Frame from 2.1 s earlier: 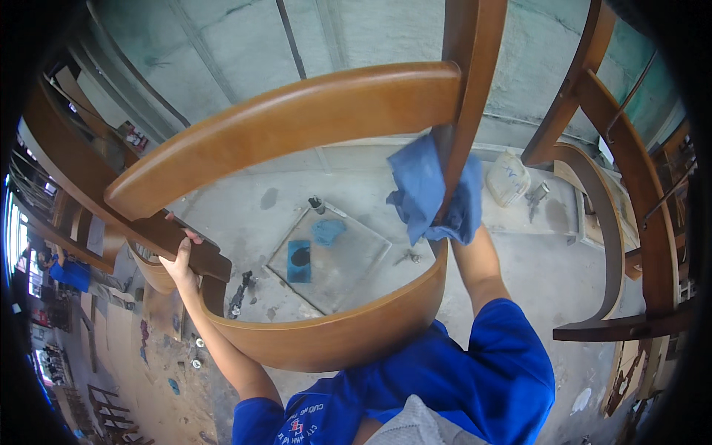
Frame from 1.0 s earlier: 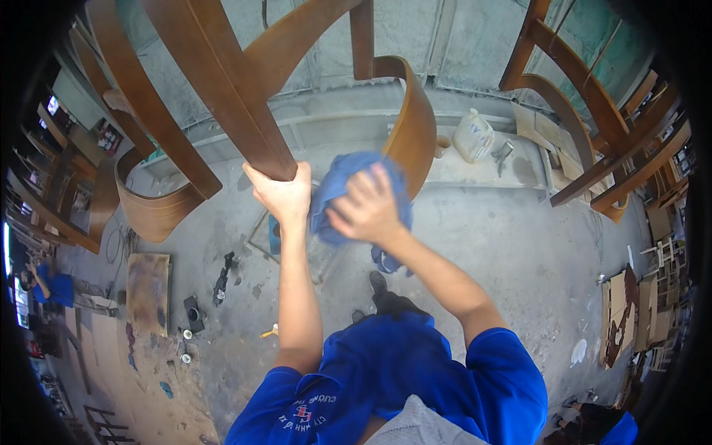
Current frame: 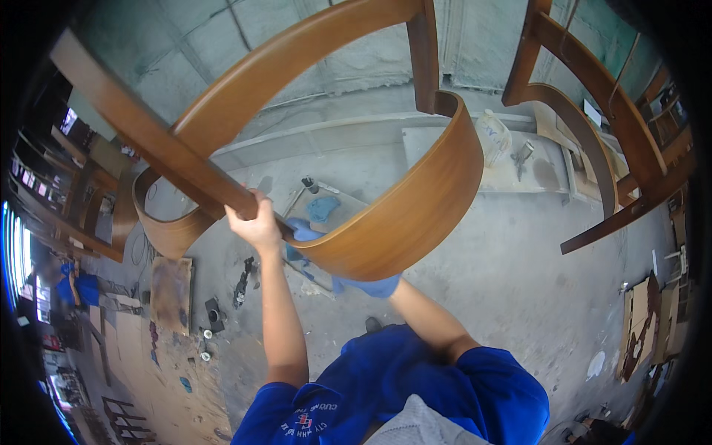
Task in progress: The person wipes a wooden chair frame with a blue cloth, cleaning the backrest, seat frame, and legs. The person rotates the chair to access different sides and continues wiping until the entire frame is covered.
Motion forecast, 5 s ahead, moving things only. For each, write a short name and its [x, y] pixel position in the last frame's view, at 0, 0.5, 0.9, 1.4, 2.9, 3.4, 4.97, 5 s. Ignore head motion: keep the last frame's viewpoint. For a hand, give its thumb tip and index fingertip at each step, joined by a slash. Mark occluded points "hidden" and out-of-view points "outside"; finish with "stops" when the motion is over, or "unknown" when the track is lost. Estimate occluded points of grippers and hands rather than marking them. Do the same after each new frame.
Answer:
blue cloth: [369, 285] [483, 166] [473, 153] [458, 157] [519, 88] [358, 70] [450, 41] [445, 42]
wooden chair frame: [284, 61] [332, 44] [331, 43] [317, 52] [362, 49] [392, 24] [365, 54] [361, 58]
left hand: [258, 193]/[244, 186] [259, 184]/[249, 165] [261, 188]/[249, 170] [252, 195]/[238, 178] [297, 181]/[282, 165] [343, 166]/[328, 153] [322, 156]/[311, 149] [323, 155]/[312, 149]
right hand: [332, 272]/[331, 245] [475, 152]/[475, 139] [471, 150]/[468, 138] [463, 173]/[458, 166] [507, 49]/[498, 46] [300, 77]/[296, 56] [434, 55]/[425, 48] [432, 58]/[424, 51]

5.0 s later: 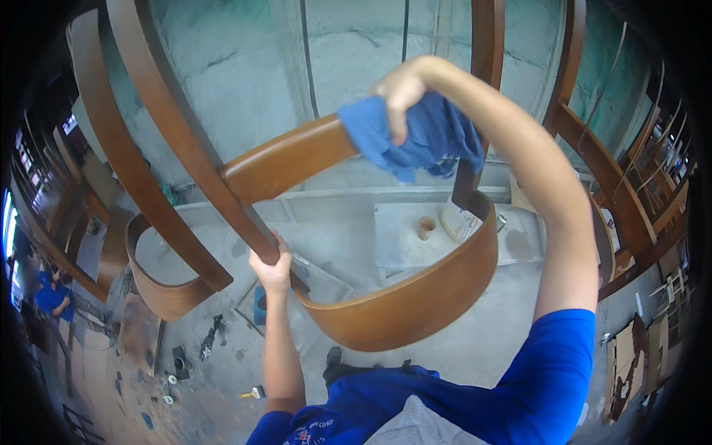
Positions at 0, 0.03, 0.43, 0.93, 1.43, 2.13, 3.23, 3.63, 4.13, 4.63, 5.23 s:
blue cloth: [414, 136] [409, 136] [437, 145] [428, 149] [504, 72] [421, 228] [370, 296] [373, 313] [397, 293] [407, 326] [407, 322]
wooden chair frame: [334, 139] [330, 143] [310, 148] [371, 117] [382, 117] [346, 113] [355, 139] [356, 145] [326, 133] [381, 147] [400, 107]
left hand: [282, 244]/[272, 236] [282, 244]/[273, 236] [264, 250]/[254, 243] [398, 271]/[379, 245] [449, 250]/[426, 227] [393, 248]/[373, 229] [345, 321]/[338, 302] [343, 337]/[276, 280] [337, 285]/[284, 252] [374, 291]/[328, 260] [404, 268]/[359, 240]
right hand: [392, 155]/[388, 143] [390, 158]/[387, 146] [425, 106]/[432, 86] [424, 155]/[403, 136] [449, 28]/outside [406, 238]/[395, 212] [340, 349]/[327, 317] [362, 366]/[359, 349] [385, 331]/[373, 300] [372, 345]/[381, 337] [370, 324]/[391, 294]

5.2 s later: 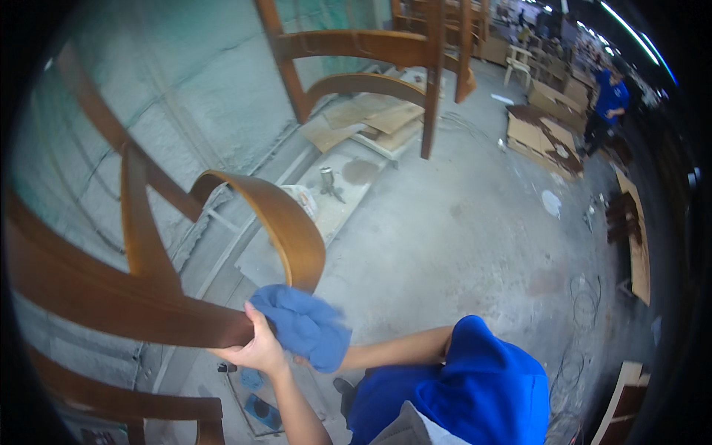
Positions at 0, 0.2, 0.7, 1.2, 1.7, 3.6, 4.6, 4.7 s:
blue cloth: [303, 325] [317, 327] [319, 328] [272, 320] [283, 186] [350, 254] [359, 395] [357, 391]
wooden chair frame: [142, 228] [138, 226] [133, 240] [140, 227] [124, 259] [216, 166] [208, 174] [208, 174]
wooden chair frame: [122, 409] [122, 409] [122, 409] [122, 409] [122, 409] [95, 385] [104, 341] [102, 338]
left hand: [244, 306]/[205, 321] [239, 303]/[201, 319] [222, 322]/[199, 334] [232, 318]/[187, 334] [236, 377]/[197, 379] outside [194, 432]/[198, 404] [195, 442]/[196, 414]
right hand: [285, 352]/[272, 322] [303, 349]/[285, 315] [335, 296]/[325, 301] [279, 324]/[273, 298] [261, 190]/[253, 178] [335, 234]/[336, 237] [341, 379]/[337, 389] [336, 390]/[339, 391]

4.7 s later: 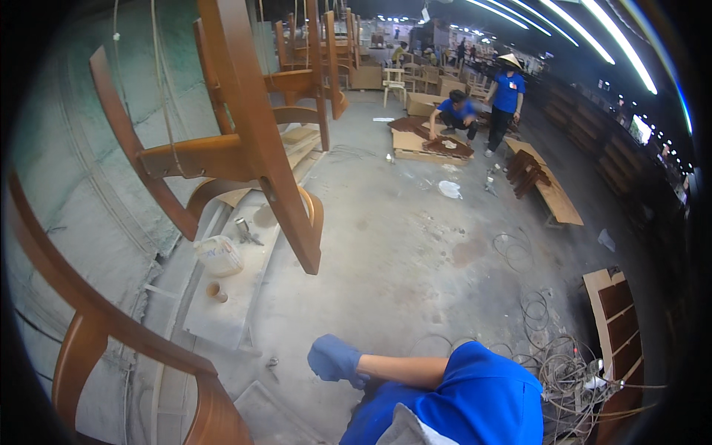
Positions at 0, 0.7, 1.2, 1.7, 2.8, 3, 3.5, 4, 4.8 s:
blue cloth: [337, 360] [263, 346] [97, 330] [44, 281] [226, 421] [200, 411] [253, 322] [237, 334] [267, 338]
wooden chair frame: [80, 362] [79, 392] [84, 411] [87, 415] [69, 387] [66, 381] [66, 337] [69, 361] [74, 347]
left hand: outside/[199, 444] outside outside outside unknown
right hand: [318, 367]/[322, 368] [231, 335]/[223, 334] [62, 320]/[59, 310] unknown

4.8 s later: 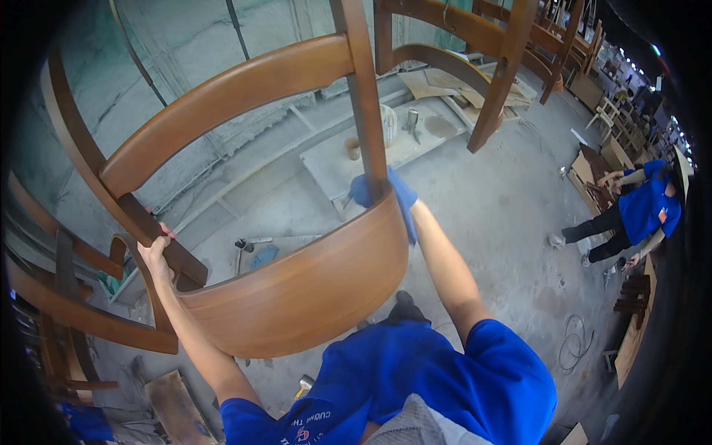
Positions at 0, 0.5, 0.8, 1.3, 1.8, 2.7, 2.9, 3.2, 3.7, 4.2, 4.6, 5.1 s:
blue cloth: [395, 195] [398, 224] [407, 206] [238, 37] [264, 48] outside outside [300, 142] [372, 187] [336, 233] [385, 242] [343, 221]
wooden chair frame: [222, 98] [249, 93] [246, 92] [211, 105] [186, 118] [253, 74] [229, 85] [229, 87] [255, 86] [252, 133] [249, 123] [212, 108]
left hand: [165, 239]/[151, 209] [175, 222]/[164, 189] [177, 218]/[161, 186] [203, 221]/[177, 207] [188, 237]/[161, 239] [360, 158]/[327, 159] [339, 168]/[308, 168] [323, 180]/[295, 164] [301, 190]/[301, 175] [267, 162]/[287, 140] [318, 190]/[272, 170] [297, 207]/[246, 197]
right hand: [364, 174]/[353, 170] [394, 205]/[386, 197] [397, 181]/[386, 182] [211, 102]/[200, 91] [239, 50]/[238, 48] unknown

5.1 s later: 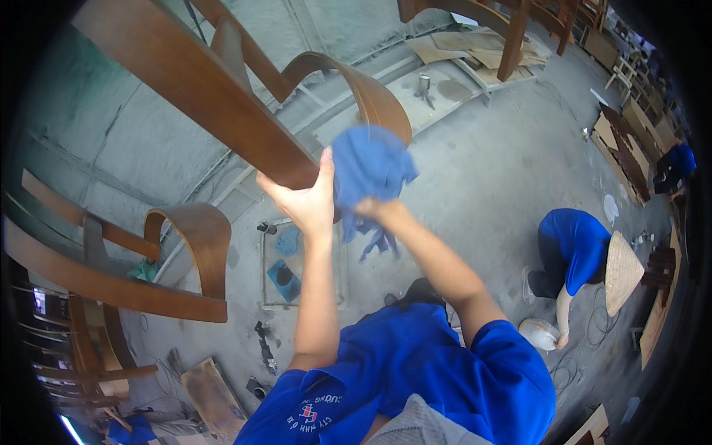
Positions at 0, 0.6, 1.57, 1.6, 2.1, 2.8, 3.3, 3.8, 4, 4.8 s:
blue cloth: [370, 172] [329, 152] [449, 116] [451, 116] [441, 96] [474, 126] [374, 146] [327, 180] [321, 173] [307, 209]
wooden chair frame: [234, 72] [197, 79] [257, 51] [258, 50] [260, 42] [276, 37] [274, 43] [302, 25] [319, 23] [310, 15]
left hand: [324, 155]/[273, 150] [240, 204]/[215, 191] [209, 192]/[211, 176] [210, 190]/[214, 176] [220, 189]/[226, 180] [217, 190]/[232, 173] [233, 168]/[243, 157] [266, 150]/[274, 143] [277, 153]/[280, 140] [240, 150]/[255, 142]
right hand: [344, 186]/[345, 160] [334, 162]/[329, 142] [433, 99]/[424, 100] [433, 104]/[423, 102] [453, 106]/[434, 93] [477, 139]/[453, 127] [433, 140]/[407, 136] [377, 178]/[352, 177] [374, 180]/[347, 183] [400, 162]/[373, 159]

